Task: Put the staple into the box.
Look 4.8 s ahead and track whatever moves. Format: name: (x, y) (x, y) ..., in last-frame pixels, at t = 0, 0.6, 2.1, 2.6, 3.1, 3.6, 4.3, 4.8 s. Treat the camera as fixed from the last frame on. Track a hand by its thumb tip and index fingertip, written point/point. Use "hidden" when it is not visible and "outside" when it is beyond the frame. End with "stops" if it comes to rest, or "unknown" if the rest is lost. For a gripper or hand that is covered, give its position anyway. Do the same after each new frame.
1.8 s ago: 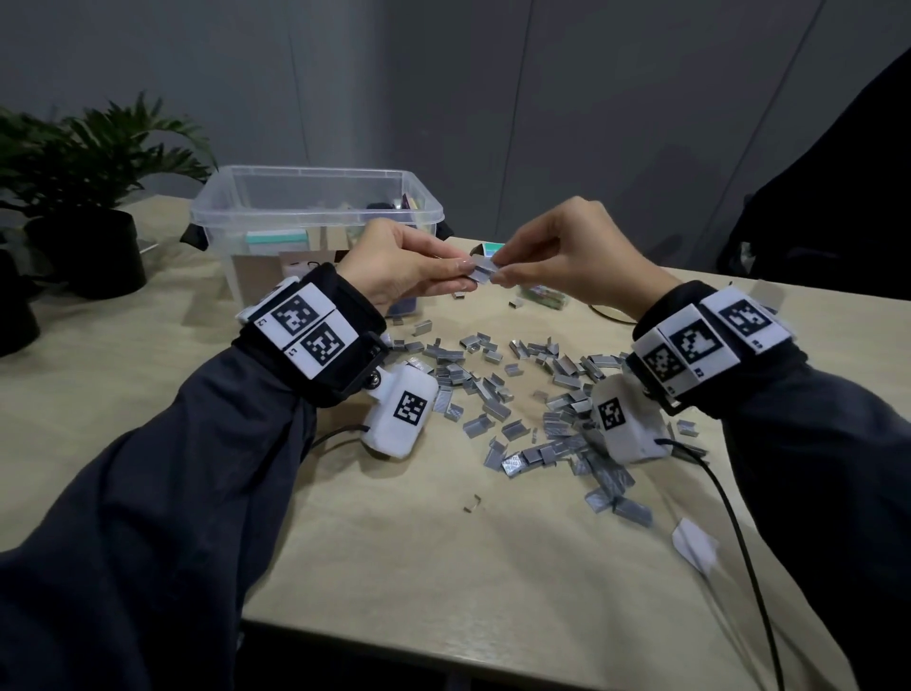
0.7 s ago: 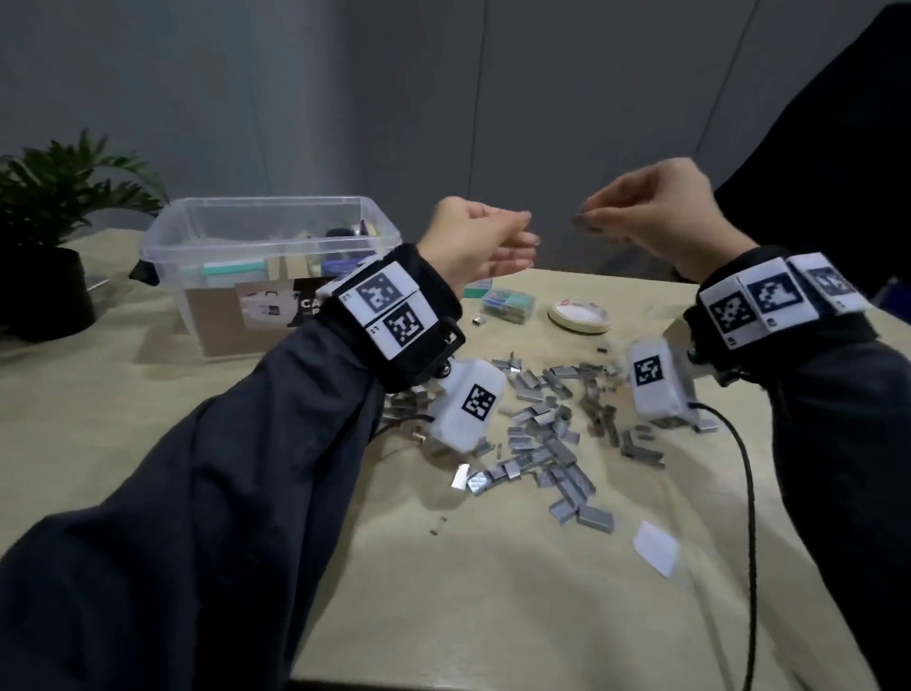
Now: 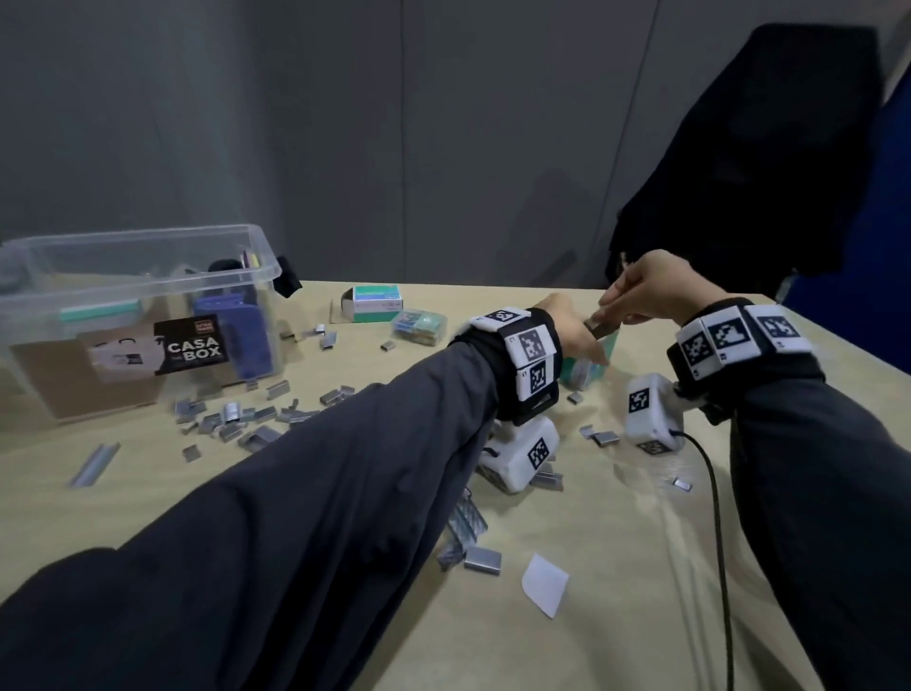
small green cardboard staple box: (587, 356) (601, 352) (321, 336) (177, 461) (222, 476) (234, 474) (230, 474) (228, 480)
short silver staple strip: (596, 325) (640, 266) hidden hidden hidden hidden hidden hidden
left hand: (612, 358)/(574, 329) (605, 371)/(582, 356) (299, 351)/(304, 327) (146, 481)/(170, 444) (183, 510)/(204, 471) (178, 506)/(203, 469) (162, 514)/(209, 469) (168, 491)/(213, 409)
right hand: (597, 322)/(608, 314) (641, 281)/(651, 293) (322, 312)/(307, 339) (257, 378)/(264, 389) (292, 401)/(298, 394) (177, 423)/(171, 410) (285, 414)/(310, 407) (314, 436)/(317, 427)

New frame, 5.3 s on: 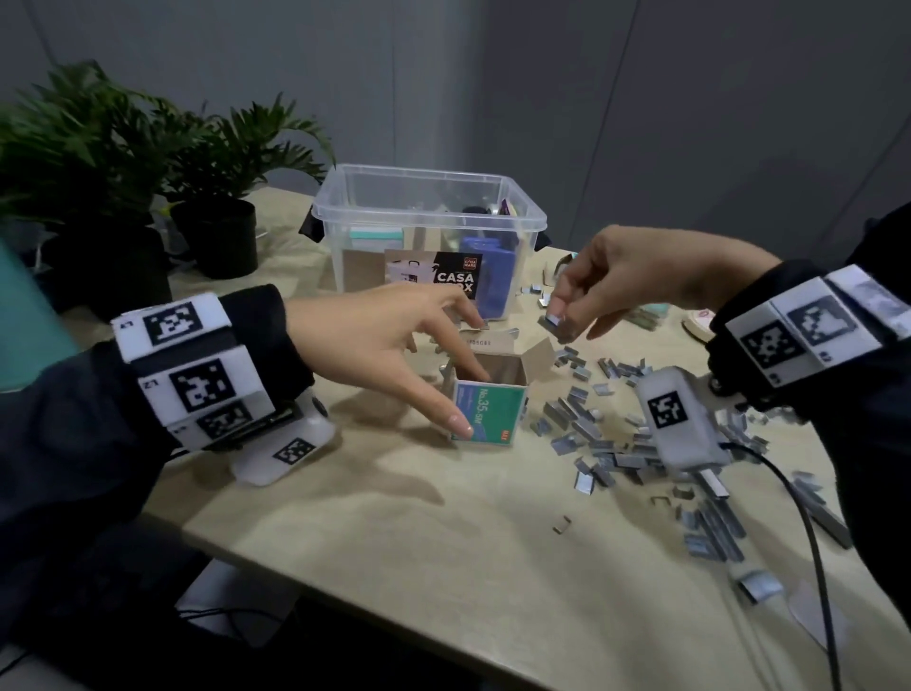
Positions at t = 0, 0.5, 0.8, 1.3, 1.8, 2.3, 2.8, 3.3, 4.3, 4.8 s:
long silver staple strip: hidden hidden hidden hidden hidden hidden hidden hidden (584, 411) (499, 345)
left hand: (469, 429)/(495, 382) (422, 336)/(422, 331) (445, 361)/(449, 332) (452, 341)/(461, 338) (459, 292)/(470, 279) (485, 335)/(502, 347) (435, 317)/(451, 336) (403, 386)/(432, 351) (448, 352)/(488, 376) (460, 362)/(475, 358)
right hand: (558, 327)/(554, 322) (469, 377)/(468, 354) (517, 303)/(511, 294) (524, 360)/(517, 343) (539, 389)/(531, 367) (552, 360)/(551, 353) (493, 338)/(490, 327) (571, 409)/(587, 380) (576, 396)/(574, 390) (513, 340)/(515, 330)

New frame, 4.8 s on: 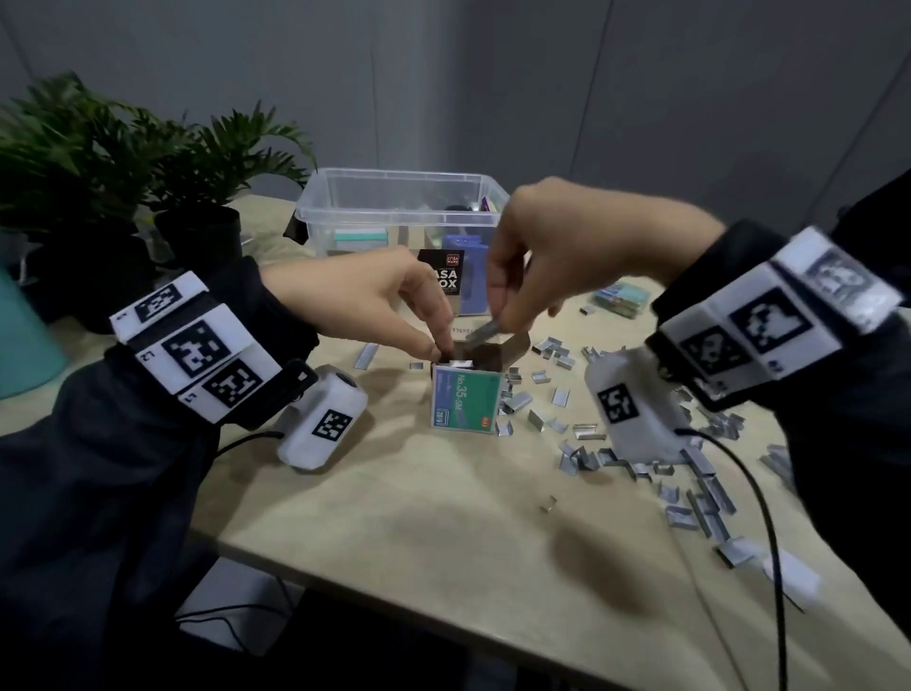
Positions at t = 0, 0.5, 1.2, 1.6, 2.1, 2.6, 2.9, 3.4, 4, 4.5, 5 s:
long silver staple strip: (366, 355) (366, 355) hidden hidden (452, 267) (486, 362) (477, 369) hidden hidden hidden hidden
left hand: (445, 354)/(459, 349) (473, 358)/(492, 354) (382, 379)/(382, 345) (381, 338)/(399, 326) (444, 294)/(456, 262) (477, 366)/(486, 359) (475, 371)/(476, 366) (462, 350)/(464, 316) (464, 382)/(463, 344) (574, 342)/(540, 313) (656, 454)/(633, 410)
right hand: (494, 330)/(496, 320) (512, 301)/(513, 304) (533, 419)/(529, 403) (541, 387)/(552, 373) (477, 364)/(477, 348) (562, 414)/(588, 394) (557, 408)/(570, 392) (528, 303)/(538, 282) (492, 353)/(473, 353) (621, 386)/(618, 375) (689, 444)/(688, 403)

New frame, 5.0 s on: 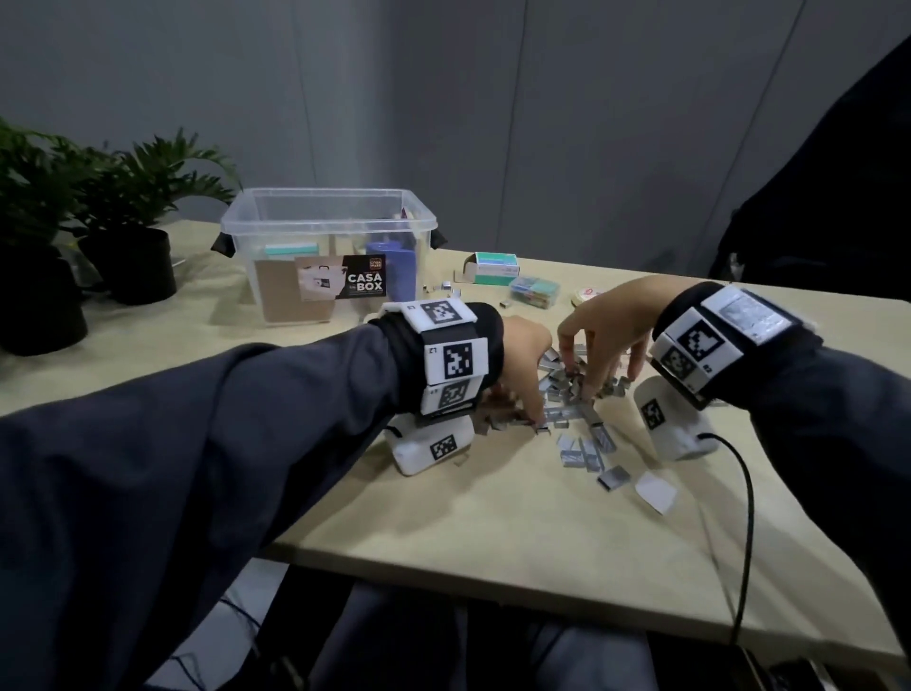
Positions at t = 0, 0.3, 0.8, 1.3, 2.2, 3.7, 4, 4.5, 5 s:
left hand: (554, 411)/(535, 378) (546, 414)/(537, 395) (582, 389)/(570, 341) (570, 398)/(560, 369) (549, 381)/(558, 366) (396, 293)/(400, 283) (400, 328)/(403, 317) (379, 333)/(376, 323) (373, 341)/(371, 327)
right hand: (582, 401)/(584, 370) (587, 417)/(600, 410) (643, 327)/(650, 330) (655, 309)/(663, 312) (648, 446)/(680, 425) (467, 252)/(484, 242) (430, 273)/(443, 268) (398, 311)/(407, 306) (405, 327)/(410, 311)

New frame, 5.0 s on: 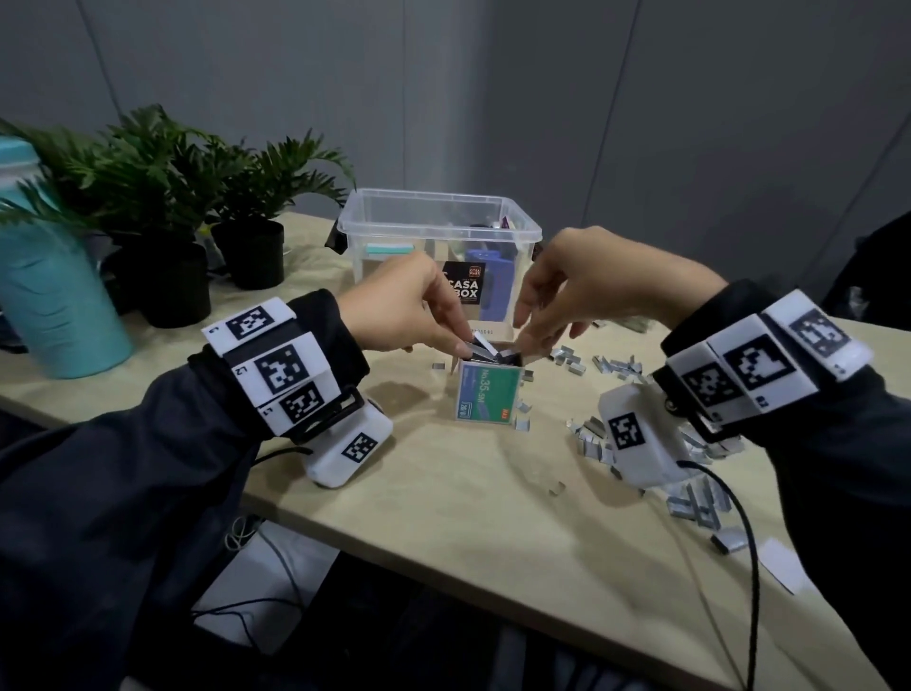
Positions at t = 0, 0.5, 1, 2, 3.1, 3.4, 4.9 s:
left hand: (475, 353)/(474, 339) (485, 359)/(479, 323) (497, 352)/(482, 338) (484, 318)/(469, 322) (497, 358)/(489, 348) (495, 349)/(488, 344) (491, 355)/(484, 349)
right hand: (510, 343)/(517, 327) (506, 357)/(510, 333) (525, 335)/(536, 313) (495, 357)/(494, 345) (513, 354)/(505, 349) (517, 348)/(516, 343) (505, 339)/(509, 336)

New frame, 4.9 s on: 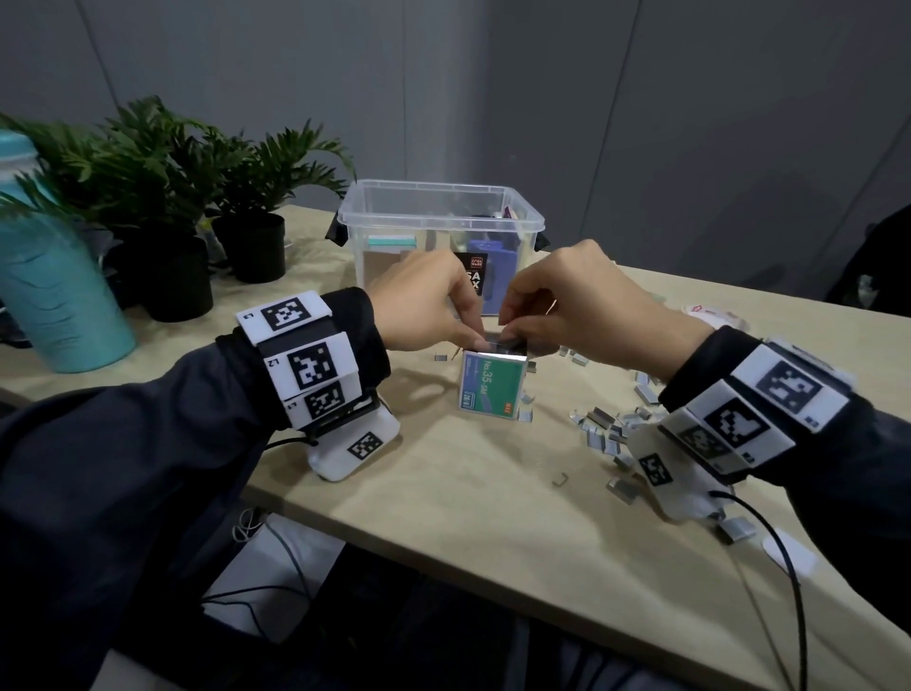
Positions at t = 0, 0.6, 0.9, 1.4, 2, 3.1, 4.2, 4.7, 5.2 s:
small green cardboard staple box: (492, 380) (491, 381) (492, 379) (492, 379) (495, 376) (508, 385) (509, 357) (443, 142) (416, 145)
left hand: (492, 346)/(485, 340) (485, 343)/(484, 333) (491, 344)/(486, 337) (468, 305)/(464, 320) (492, 344)/(483, 322) (503, 382)/(509, 368) (516, 331)/(510, 353) (440, 159)/(435, 131) (374, 169)/(362, 164)
right hand: (506, 330)/(511, 326) (503, 337)/(496, 335) (507, 339)/(502, 341) (558, 292)/(544, 307) (507, 339)/(539, 305) (505, 335)/(491, 333) (529, 348)/(501, 310) (464, 145)/(458, 126) (444, 168)/(401, 113)

